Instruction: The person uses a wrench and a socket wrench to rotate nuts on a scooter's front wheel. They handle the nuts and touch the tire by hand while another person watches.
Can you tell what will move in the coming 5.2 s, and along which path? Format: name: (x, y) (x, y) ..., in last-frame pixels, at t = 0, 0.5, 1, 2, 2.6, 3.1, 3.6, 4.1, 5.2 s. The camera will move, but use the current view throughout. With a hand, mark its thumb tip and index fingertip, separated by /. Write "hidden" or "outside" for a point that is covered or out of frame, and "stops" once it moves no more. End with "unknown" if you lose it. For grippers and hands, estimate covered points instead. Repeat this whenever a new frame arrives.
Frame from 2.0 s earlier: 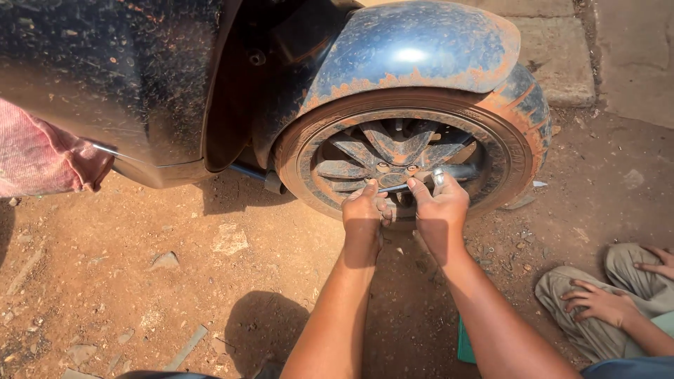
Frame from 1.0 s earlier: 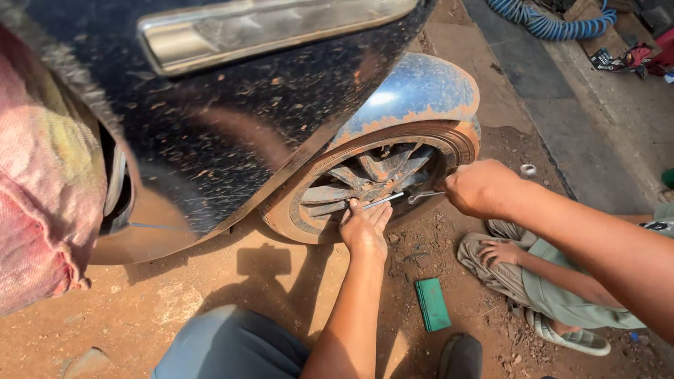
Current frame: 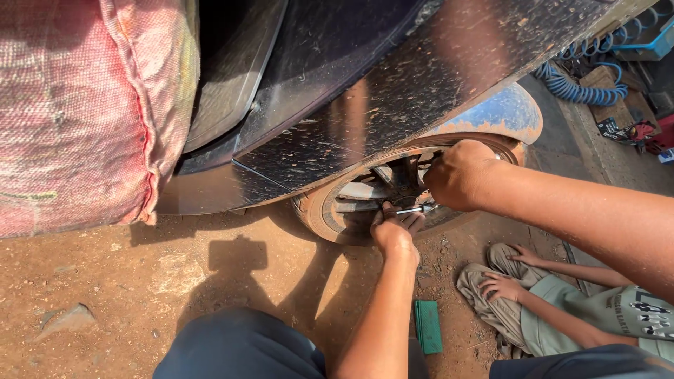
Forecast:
silver double-ended ring wrench: (442, 194) hidden hidden (337, 202) (340, 214) (342, 221) (364, 250) (337, 229) (364, 218)
L-shaped metal hex key: (411, 210) (409, 209) (408, 209) hidden hidden (381, 195) (372, 200) stops
left hand: (385, 200)/(394, 201) (391, 203)/(391, 194) (385, 203)/(393, 197) (363, 203)/(370, 194) (362, 207)/(371, 204) (365, 204)/(386, 209) (380, 289)/(374, 285) (353, 223)/(342, 232) (388, 208)/(368, 229)
right hand: (451, 191)/(451, 188) (398, 204)/(401, 194) (389, 193)/(397, 188) (337, 210)/(336, 199) (253, 273)/(250, 261) (295, 249)/(285, 240) (353, 298)/(354, 293) (318, 310)/(315, 304) (366, 233)/(363, 218)

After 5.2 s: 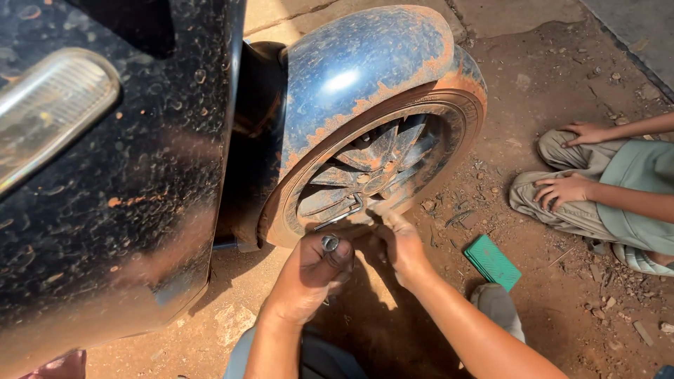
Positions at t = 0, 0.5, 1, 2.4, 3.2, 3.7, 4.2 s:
silver double-ended ring wrench: (329, 267) (333, 274) (332, 358) outside (332, 272) (332, 262) (333, 251)
L-shaped metal hex key: (339, 217) (366, 207) (369, 231) (396, 221) (379, 227) (371, 221) (365, 215)
left hand: (347, 241)/(343, 269) (333, 235)/(337, 268) (330, 305)/(333, 329) (427, 329)/(426, 333) (357, 246)/(346, 245) (348, 236)/(344, 218) (347, 230)/(350, 216)
right hand: (373, 226)/(367, 207) (363, 234)/(367, 196) (352, 241)/(346, 227) (386, 226)/(379, 225) (377, 212)/(367, 217) (376, 204)/(362, 212) (370, 204)/(359, 205)

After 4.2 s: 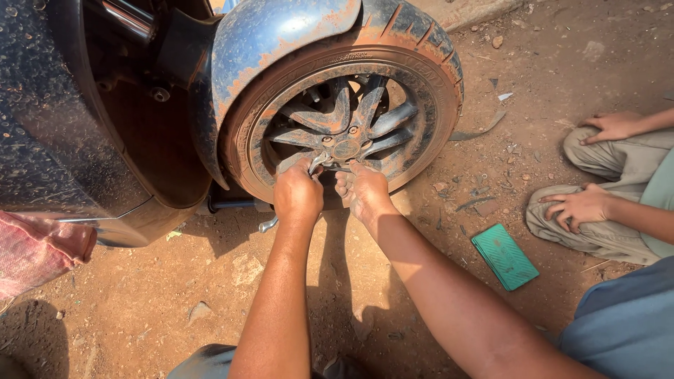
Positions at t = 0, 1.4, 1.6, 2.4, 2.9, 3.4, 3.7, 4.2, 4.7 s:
silver double-ended ring wrench: (294, 194) (281, 196) (266, 208) (326, 192) (332, 197) (343, 198) (344, 191) (351, 183) (393, 185)
L-shaped metal hex key: (337, 169) (330, 169) (324, 172) (335, 172) (341, 173) (340, 170) (338, 164) (347, 158) (355, 173)
left hand: (309, 178)/(316, 166) (315, 172)/(301, 161) (296, 181)/(293, 176) (321, 179)/(334, 188) (317, 164)/(338, 180) (314, 161)/(330, 180) (311, 157)/(328, 180) (317, 153)/(336, 171) (342, 183)/(360, 179)
right hand: (355, 164)/(350, 164) (339, 173)/(338, 168) (343, 173)/(341, 169) (346, 173)/(345, 171) (347, 211)/(356, 187) (335, 207)/(327, 206) (329, 208)/(325, 198) (335, 199)/(333, 187) (391, 188)/(404, 191)

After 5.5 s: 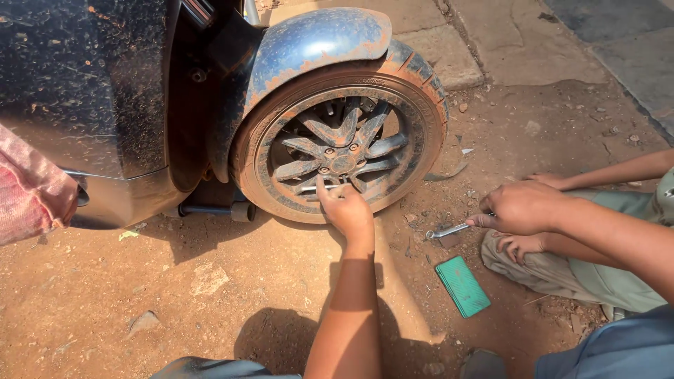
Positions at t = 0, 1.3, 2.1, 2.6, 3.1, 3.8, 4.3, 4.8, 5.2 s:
silver double-ended ring wrench: (463, 226) (443, 223) (444, 223) (442, 219) (443, 217) (442, 216) (446, 212) (455, 215) (456, 212)
L-shaped metal hex key: (331, 186) (365, 189) (363, 191) (366, 192) (369, 190) (371, 185) (400, 179) (396, 170) (391, 165)
left hand: (346, 191)/(318, 178) (352, 180)/(359, 183) (352, 182)/(361, 185) (354, 187)/(361, 182) (363, 188)/(371, 184) (352, 176)/(363, 179) (381, 173)/(394, 174) (369, 167)/(385, 168) (365, 167)/(381, 166)
right hand: (470, 228)/(493, 220) (446, 222)/(471, 214) (447, 219)/(469, 212) (445, 218)/(468, 212) (444, 216)/(468, 208) (444, 215)/(467, 208) (447, 213)/(471, 207) (456, 214)/(479, 207) (457, 212)/(482, 205)

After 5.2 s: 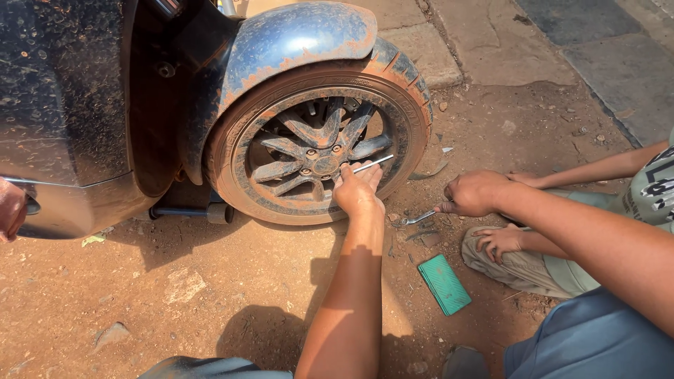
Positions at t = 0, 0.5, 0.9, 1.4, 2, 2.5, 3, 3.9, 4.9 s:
silver double-ended ring wrench: (435, 212) (431, 211) (435, 195) (446, 173) (444, 177) (443, 178) (443, 180) (438, 177) (376, 159)
L-shaped metal hex key: (370, 164) (369, 161) (371, 165) (365, 155) (372, 167) (361, 174) (359, 176) (366, 168) (363, 171)
left hand: (343, 166)/(360, 165) (343, 164)/(358, 165) (342, 166)/(359, 166) (340, 160)/(353, 155) (350, 169)/(361, 165) (355, 170)/(364, 167) (352, 169)/(360, 167) (360, 166)/(366, 163) (379, 168)/(382, 162)
right hand: (436, 212)/(461, 204) (431, 211)/(456, 203) (438, 197)/(459, 192) (448, 175)/(472, 175) (447, 178)/(471, 176) (445, 180)/(469, 176) (445, 182)/(469, 178) (440, 183)/(458, 177) (388, 157)/(395, 148)

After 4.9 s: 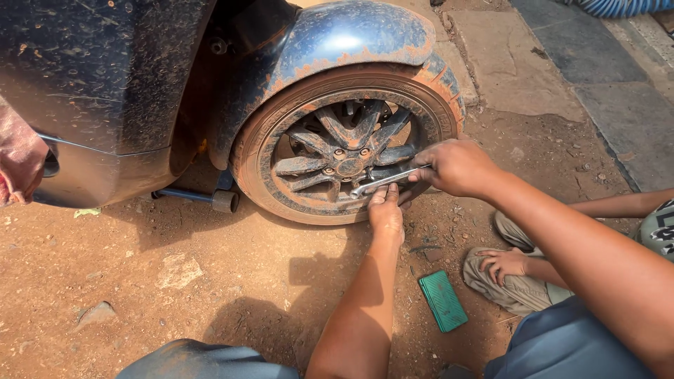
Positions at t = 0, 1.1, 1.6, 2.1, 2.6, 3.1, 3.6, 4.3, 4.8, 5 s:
silver double-ended ring wrench: (400, 176) (439, 178) (432, 170) (408, 158) (402, 152) (371, 162) (338, 172) (280, 201) (332, 250) (358, 275)
L-shaped metal hex key: (377, 185) (385, 184) (385, 186) (383, 185) (380, 179) (384, 181) (373, 171) (344, 176) stops
left hand: (394, 184)/(398, 179) (383, 176)/(392, 179) (387, 177)/(395, 173) (390, 178)/(400, 175) (376, 176)/(393, 173) (385, 179)/(401, 178) (368, 176)/(373, 173) (369, 223)/(396, 235) (413, 307)/(419, 332) (433, 351)/(429, 366)
right hand: (414, 176)/(420, 168) (453, 185)/(457, 176) (449, 160)/(451, 160) (386, 120)/(402, 133) (383, 113)/(400, 129) (391, 117)/(411, 131) (280, 185)/(293, 186) (244, 276)/(245, 276) (310, 244)/(318, 235) (327, 223)/(343, 189)

